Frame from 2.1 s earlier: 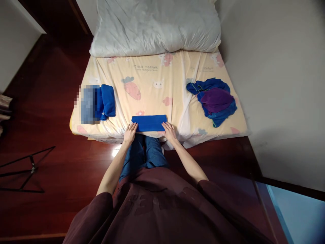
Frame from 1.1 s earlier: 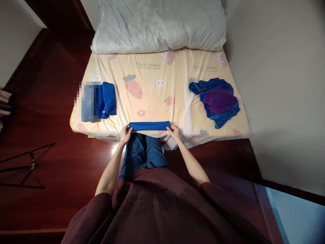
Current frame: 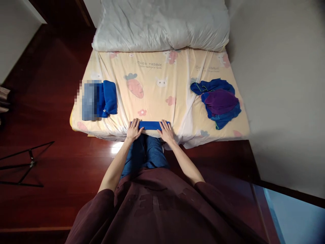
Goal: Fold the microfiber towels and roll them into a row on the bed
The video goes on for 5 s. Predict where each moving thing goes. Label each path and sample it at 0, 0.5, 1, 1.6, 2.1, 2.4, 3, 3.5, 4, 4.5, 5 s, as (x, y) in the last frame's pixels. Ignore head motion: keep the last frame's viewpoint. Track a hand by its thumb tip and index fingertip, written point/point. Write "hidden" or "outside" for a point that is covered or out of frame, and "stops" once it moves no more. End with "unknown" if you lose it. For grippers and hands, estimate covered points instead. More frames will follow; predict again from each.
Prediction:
blue microfiber towel: (150, 125) (153, 126) (154, 126) (151, 121) (132, 109) (123, 104) (105, 107) (103, 107) (101, 104) stops
left hand: (143, 127)/(140, 119) (141, 132)/(141, 123) (140, 128)/(143, 123) (142, 127)/(145, 123) (127, 122)/(128, 118) (119, 118)/(119, 115) (105, 120)/(104, 116) (104, 120)/(94, 116) (136, 155)/(139, 151) (141, 150)/(142, 142) (142, 147)/(143, 140)
right hand: (158, 129)/(159, 121) (168, 132)/(167, 134) (166, 124)/(168, 130) (159, 119)/(163, 117) (123, 106)/(126, 100) (110, 101)/(112, 95) (89, 102)/(88, 95) (93, 100)/(95, 87) (149, 157)/(147, 158) (152, 151)/(150, 152) (190, 121)/(193, 116)

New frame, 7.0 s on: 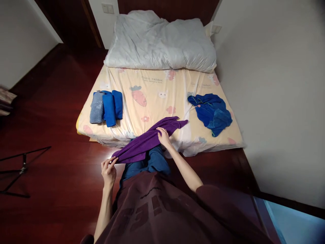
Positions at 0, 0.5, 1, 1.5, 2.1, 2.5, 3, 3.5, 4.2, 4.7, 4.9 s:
purple microfiber towel: (146, 141) (147, 141) (150, 147) (146, 150) (150, 151) (145, 156) (144, 159) (144, 156) (163, 103) (163, 122) (161, 133)
left hand: (112, 163)/(118, 158) (121, 163)/(125, 157) (141, 159)/(141, 159) (121, 164)/(122, 166) (126, 165)/(127, 166) (103, 169)/(101, 171) (99, 181)/(102, 180) (92, 170)/(92, 170) (84, 74)/(89, 77) (82, 103)/(83, 106) (88, 106)/(87, 109)
right hand: (159, 133)/(155, 129) (148, 138)/(147, 138) (142, 160)/(142, 159) (152, 157)/(153, 158) (157, 155)/(159, 155) (165, 167)/(162, 167) (170, 164)/(166, 161) (178, 152)/(176, 151) (245, 99)/(242, 98) (248, 125)/(246, 124) (247, 125)/(246, 124)

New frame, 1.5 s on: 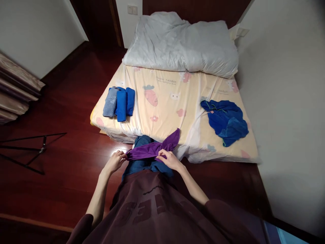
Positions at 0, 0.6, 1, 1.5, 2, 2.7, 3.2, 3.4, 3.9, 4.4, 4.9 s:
purple microfiber towel: (151, 149) (156, 149) (151, 154) (149, 156) (149, 155) (181, 106) (179, 128) (174, 138) (181, 111) (178, 104) (171, 121)
left hand: (126, 158)/(127, 160) (131, 160)/(131, 161) (110, 159)/(107, 161) (105, 171)/(107, 170) (100, 159)/(100, 159) (106, 69)/(110, 72) (101, 96)/(101, 98) (105, 99)/(104, 102) (123, 69)/(125, 72) (126, 103)/(129, 102) (130, 129)/(132, 130)
right hand: (157, 157)/(158, 157) (163, 155)/(164, 156) (168, 169)/(166, 168) (174, 167)/(170, 163) (184, 156)/(182, 155) (269, 110)/(266, 109) (269, 138)/(266, 137) (267, 138)/(267, 137) (255, 104)/(254, 103) (232, 123)/(230, 121) (207, 144)/(206, 144)

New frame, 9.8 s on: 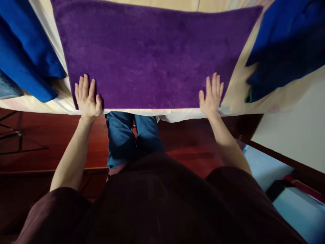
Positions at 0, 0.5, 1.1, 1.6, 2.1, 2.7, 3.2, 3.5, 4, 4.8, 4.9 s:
purple microfiber towel: (151, 60) (149, 67) stops
left hand: (106, 94)/(96, 84) (99, 96)/(92, 80) (133, 146)/(134, 139) (138, 150)/(139, 146) unknown
right hand: (199, 91)/(205, 77) (204, 87)/(214, 75) (146, 151)/(152, 139) (152, 155)/(159, 145) (134, 153)/(131, 145) (148, 136)/(148, 123) (149, 128)/(148, 115) (150, 125)/(151, 113) (150, 120)/(149, 110) (150, 104)/(148, 106) (151, 104)/(149, 106)

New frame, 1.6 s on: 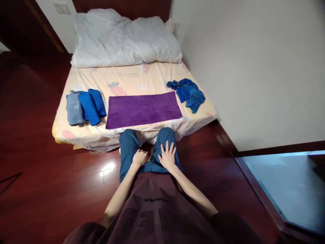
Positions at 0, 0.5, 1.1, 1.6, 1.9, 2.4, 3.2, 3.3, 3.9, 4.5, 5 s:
purple microfiber towel: (144, 110) (144, 110) (144, 110) (144, 110) (144, 110) (144, 110) (144, 110) (144, 110) (147, 110) (146, 107) (153, 88)
right hand: (158, 155)/(161, 144) (144, 154)/(141, 150) (152, 136)/(150, 133) (151, 130)/(149, 128) (151, 130)/(150, 128) (151, 126)/(149, 125) (149, 120)/(148, 124) (149, 120)/(149, 124) (150, 120)/(149, 123) (151, 119)/(149, 124) (179, 88)/(179, 98)

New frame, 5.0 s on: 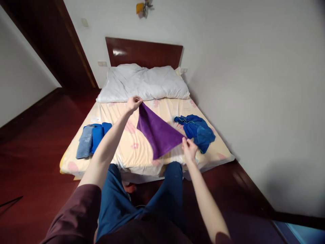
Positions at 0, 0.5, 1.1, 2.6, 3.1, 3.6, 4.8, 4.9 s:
purple microfiber towel: (158, 132) (153, 107) (154, 111) (146, 123) (145, 141) (145, 147) stops
left hand: (142, 101)/(142, 101) (113, 76)/(110, 72) (113, 81)/(111, 75) (122, 133)/(120, 129) (126, 156)/(124, 155) (128, 159)/(124, 159) (136, 137)/(134, 133) (136, 138)/(134, 133)
right hand: (183, 138)/(183, 146) (201, 74)/(202, 75) (203, 91)/(207, 91) (167, 135)/(169, 136) (164, 155)/(166, 156) (165, 158)/(166, 156) (153, 137)/(154, 133) (153, 137)/(155, 133)

